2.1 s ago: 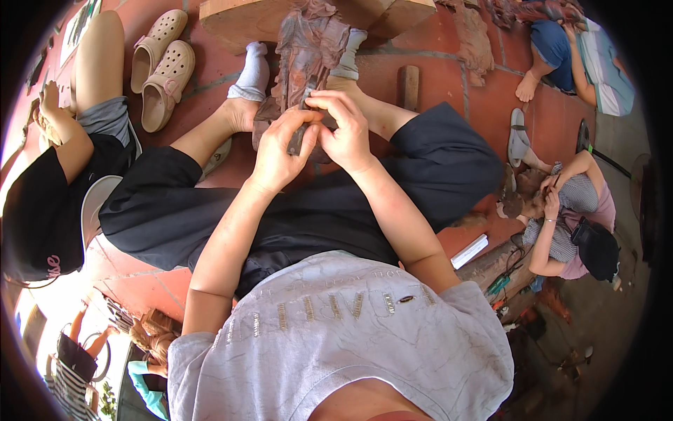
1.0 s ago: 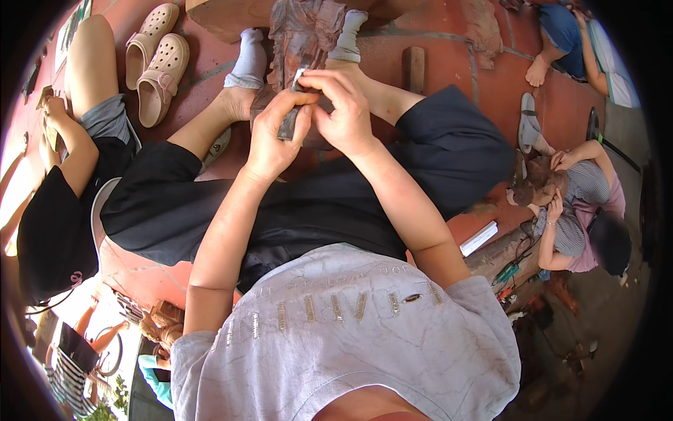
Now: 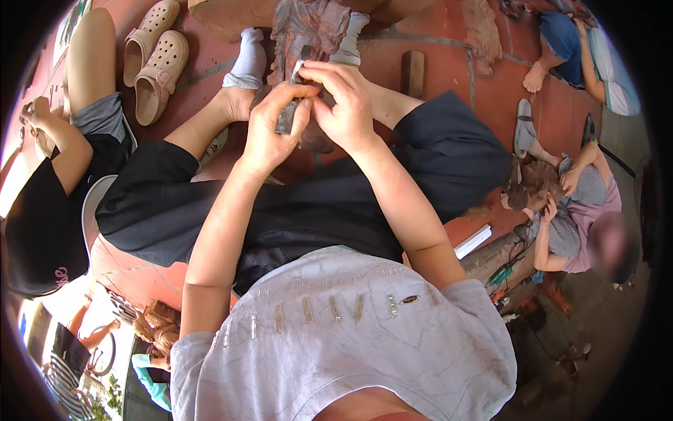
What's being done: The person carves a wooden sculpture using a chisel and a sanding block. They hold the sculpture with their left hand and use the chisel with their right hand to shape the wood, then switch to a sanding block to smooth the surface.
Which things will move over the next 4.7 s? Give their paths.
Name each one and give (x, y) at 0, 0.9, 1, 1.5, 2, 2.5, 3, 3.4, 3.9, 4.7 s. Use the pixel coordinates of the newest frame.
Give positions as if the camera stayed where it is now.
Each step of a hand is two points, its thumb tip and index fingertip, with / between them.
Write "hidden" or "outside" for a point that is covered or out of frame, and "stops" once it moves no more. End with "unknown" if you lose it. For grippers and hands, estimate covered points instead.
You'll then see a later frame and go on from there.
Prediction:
flat metal chisel: (291, 99) (281, 103) (282, 91) (276, 97) (272, 97) (275, 92) (273, 101) (272, 94) (275, 95) (277, 100)
left hand: (307, 106)/(311, 96) (295, 103)/(302, 95) (295, 94)/(304, 87) (289, 96)/(297, 92) (288, 89)/(297, 86) (291, 88)/(299, 84) (286, 95)/(295, 92) (288, 90)/(297, 87) (293, 90)/(300, 88) (295, 99)/(301, 97)
right hand: (313, 96)/(304, 76) (303, 98)/(293, 75) (304, 90)/(295, 67) (299, 92)/(288, 70) (296, 88)/(289, 66) (298, 85)/(291, 63) (296, 93)/(286, 72) (297, 89)/(289, 67) (300, 88)/(292, 66) (302, 96)/(294, 74)

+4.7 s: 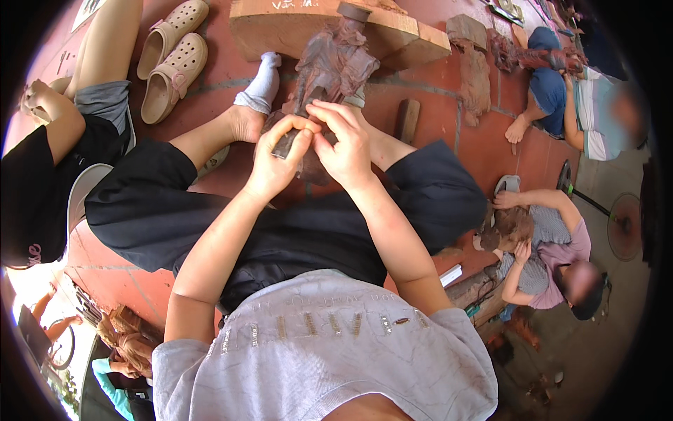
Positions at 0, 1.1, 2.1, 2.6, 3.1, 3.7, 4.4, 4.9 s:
flat metal chisel: (293, 127) (297, 130) (294, 132) (308, 148) (311, 133) (317, 143) (301, 162) (296, 162)
left hand: (310, 130)/(316, 129) (312, 130)/(317, 129) (310, 136)/(314, 132) (324, 148)/(326, 135) (326, 137)/(329, 122) (328, 158)/(330, 136) (309, 166)/(315, 150) (306, 168)/(310, 154)
right hand: (316, 128)/(314, 106) (319, 129)/(316, 107) (316, 134)/(312, 110) (326, 139)/(322, 118) (327, 128)/(326, 105) (328, 143)/(328, 123) (314, 157)/(314, 138) (310, 158)/(308, 141)

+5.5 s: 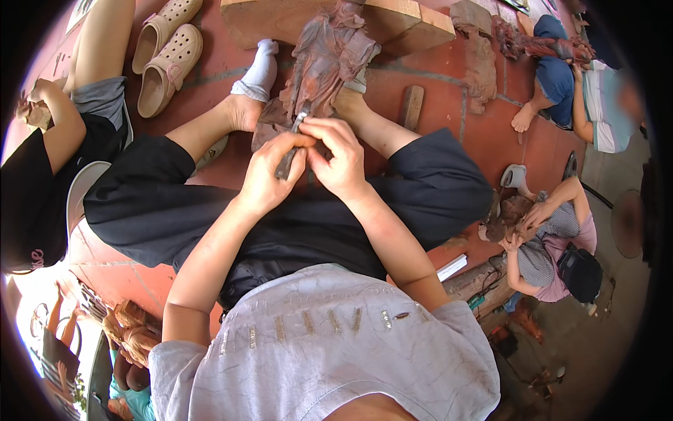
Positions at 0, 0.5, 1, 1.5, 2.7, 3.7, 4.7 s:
flat metal chisel: (291, 146) (284, 149) (282, 151) (307, 138) (362, 133) (356, 108) (367, 107)
left hand: (301, 155)/(305, 145) (295, 157)/(299, 149) (295, 156)/(298, 148) (317, 148)/(321, 138) (345, 184)/(347, 142) (362, 170)/(384, 143) (307, 160)/(311, 152)
right hand: (306, 148)/(303, 129) (300, 152)/(298, 135) (299, 152)/(297, 134) (321, 141)/(317, 121) (335, 119)/(340, 113) (334, 104)/(342, 105) (336, 104)/(344, 99)

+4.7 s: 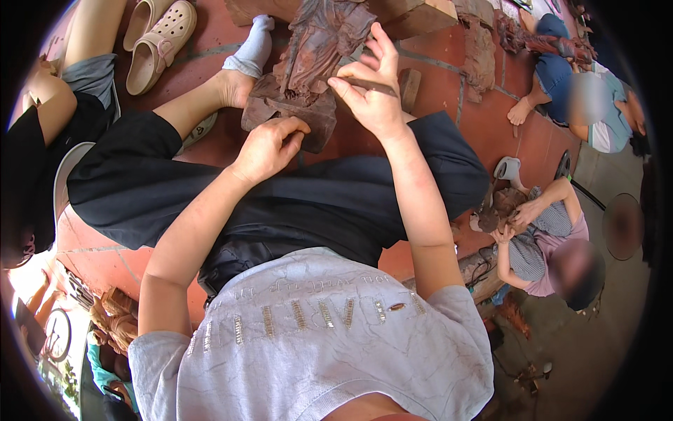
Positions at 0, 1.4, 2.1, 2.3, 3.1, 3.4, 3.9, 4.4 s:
flat metal chisel: (365, 84) (379, 66) (377, 69) (374, 71) (388, 63) (385, 57) (382, 55) (374, 62)
right hand: (332, 80)/(341, 75) (339, 63)/(348, 63) (337, 72)/(342, 65) (337, 73)/(342, 66) (345, 65)/(354, 46) (353, 60)/(362, 46) (348, 57)/(356, 50) (346, 60)/(352, 55)

